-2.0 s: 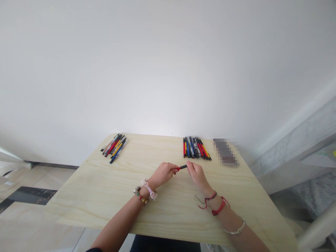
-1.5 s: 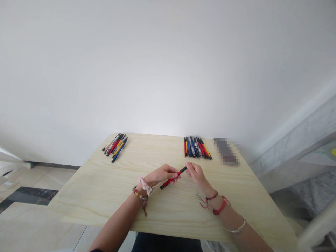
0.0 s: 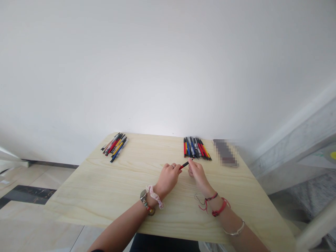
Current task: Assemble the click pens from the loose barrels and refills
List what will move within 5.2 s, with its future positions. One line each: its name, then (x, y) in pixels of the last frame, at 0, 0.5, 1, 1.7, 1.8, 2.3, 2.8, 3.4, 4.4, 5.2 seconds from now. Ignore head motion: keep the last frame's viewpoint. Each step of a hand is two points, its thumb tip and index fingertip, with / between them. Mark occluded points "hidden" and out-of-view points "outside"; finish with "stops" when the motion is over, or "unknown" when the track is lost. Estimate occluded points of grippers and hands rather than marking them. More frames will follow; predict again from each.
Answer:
red click pen barrel: (179, 169) (180, 173) (180, 167) (176, 168) (176, 168) (174, 167) (175, 168) (174, 167) (168, 166) (170, 168)
left hand: (181, 169)/(181, 169) (182, 173)/(183, 179) (178, 169)/(181, 170) (179, 166)/(180, 173) (178, 166)/(180, 170) (176, 165)/(178, 167) (176, 166)/(178, 168) (169, 167)/(179, 163) (166, 167)/(174, 163) (168, 169)/(177, 166)

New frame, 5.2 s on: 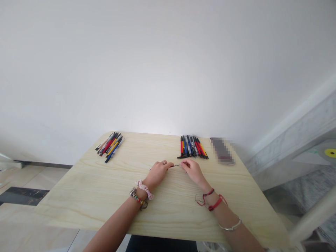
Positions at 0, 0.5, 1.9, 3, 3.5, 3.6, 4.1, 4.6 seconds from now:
red click pen barrel: (167, 167) (162, 163) (161, 165) (169, 167) (166, 162) (167, 163) (171, 166) (173, 168)
thin pen refill: (176, 166) (174, 158) (182, 166) (178, 166) (174, 157) (176, 159) (179, 164) (179, 166)
left hand: (165, 168)/(173, 165) (161, 163)/(167, 161) (165, 165)/(165, 163) (171, 165)/(175, 165) (167, 162)/(171, 159) (168, 163)/(172, 160) (173, 166)/(176, 166) (173, 167)/(177, 169)
right hand: (181, 162)/(181, 164) (190, 158)/(189, 158) (187, 165)/(186, 167) (181, 162)/(180, 160) (184, 164)/(183, 166) (185, 161)/(183, 162) (180, 161)/(180, 162) (179, 164)/(179, 165)

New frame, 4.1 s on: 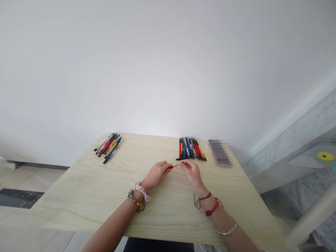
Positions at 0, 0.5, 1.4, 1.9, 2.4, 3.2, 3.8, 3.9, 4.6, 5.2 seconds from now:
red click pen barrel: (169, 167) (173, 169) (170, 168) (159, 164) (150, 163) stops
thin pen refill: (177, 165) (177, 167) (178, 165) (177, 160) (173, 164) (175, 165) (176, 162) (176, 160) (176, 165) (172, 161)
left hand: (171, 168)/(174, 168) (172, 168)/(176, 171) (171, 169)/(176, 165) (162, 166)/(165, 160) (163, 164)/(164, 161) (169, 166)/(171, 164) (170, 159)/(172, 160) (168, 159)/(171, 159) (170, 163)/(172, 164) (162, 162)/(171, 160)
right hand: (178, 163)/(178, 163) (177, 166)/(177, 166) (181, 162)/(181, 160) (183, 161)/(184, 160) (188, 163)/(186, 164) (189, 166)/(188, 168) (189, 161)/(185, 162) (188, 160)/(184, 161) (181, 164)/(178, 165) (185, 160)/(181, 159)

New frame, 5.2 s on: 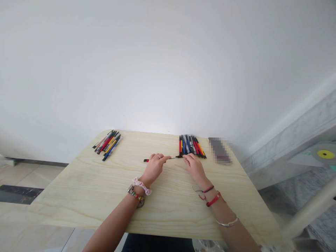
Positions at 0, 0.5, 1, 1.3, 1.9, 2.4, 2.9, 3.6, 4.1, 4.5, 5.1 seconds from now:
red click pen barrel: (149, 160) (149, 160) (149, 160) (149, 160) (149, 160) (149, 160) (149, 160) (152, 161) (158, 162) (159, 159) (167, 164)
black pen grip and tip section: (180, 157) (179, 158) (180, 161) (181, 160) (179, 160) (178, 162) (175, 164) (178, 163) (181, 162) (180, 162) (176, 164)
left hand: (162, 160)/(171, 157) (160, 159)/(168, 156) (160, 160)/(169, 156) (160, 160)/(169, 157) (161, 161)/(169, 159) (164, 162)/(171, 160) (170, 163)/(171, 156) (164, 158)/(167, 158) (159, 162)/(159, 160) (158, 159)/(158, 158) (166, 163)/(167, 163)
right hand: (185, 158)/(181, 156) (182, 159)/(180, 159) (183, 161)/(180, 159) (183, 161)/(179, 159) (182, 161)/(178, 159) (180, 162)/(176, 161) (177, 164)/(173, 163) (181, 163)/(176, 162) (183, 162)/(179, 161) (183, 162)/(179, 162) (178, 164)/(174, 164)

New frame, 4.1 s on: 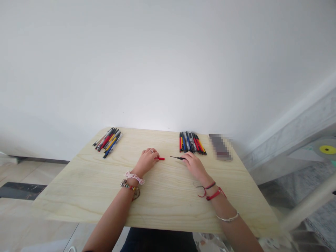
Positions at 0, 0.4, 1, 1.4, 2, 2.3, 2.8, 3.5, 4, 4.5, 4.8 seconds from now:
red click pen barrel: (159, 159) (160, 155) (167, 161) (168, 159) (169, 160) (169, 160) (170, 161) (170, 160) (170, 161) (167, 155) (167, 161)
black pen grip and tip section: (181, 158) (180, 159) (176, 161) (177, 159) (177, 159) (178, 159) (179, 162) (178, 161) (178, 161) (176, 149) (166, 142)
left hand: (159, 158)/(159, 157) (158, 155)/(159, 155) (167, 159)/(168, 160) (168, 159)/(169, 158) (168, 158)/(170, 158) (168, 158)/(170, 159) (168, 159)/(170, 159) (168, 159)/(170, 159) (168, 161)/(171, 160) (168, 155)/(169, 156) (168, 154)/(169, 157)
right hand: (184, 159)/(180, 158) (184, 159)/(179, 158) (179, 161)/(175, 160) (179, 159)/(179, 156) (179, 157)/(180, 164) (180, 159)/(182, 160) (181, 159)/(182, 163) (181, 158)/(182, 165) (182, 157)/(185, 166) (183, 154)/(182, 157) (171, 176)/(169, 165)

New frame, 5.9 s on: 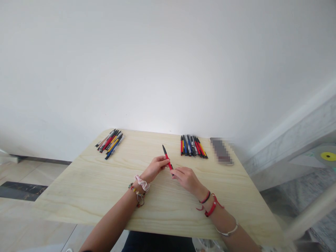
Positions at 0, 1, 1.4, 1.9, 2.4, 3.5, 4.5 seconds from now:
red click pen barrel: (170, 165) (169, 163) (170, 163) (173, 164) (190, 150) stops
black pen grip and tip section: (164, 150) (163, 148) (160, 147) (163, 149) (185, 136) (189, 139) (189, 139)
left hand: (171, 160)/(170, 162) (169, 157)/(169, 161) (168, 155)/(168, 156) (172, 159)/(170, 159) (169, 156)/(169, 154) (145, 149)/(145, 146) (123, 150)/(122, 149)
right hand: (172, 174)/(169, 173) (172, 175)/(168, 171) (174, 171)/(172, 164) (176, 169)/(174, 167) (191, 153)/(190, 154) (181, 163)/(181, 168) (177, 171)/(176, 175)

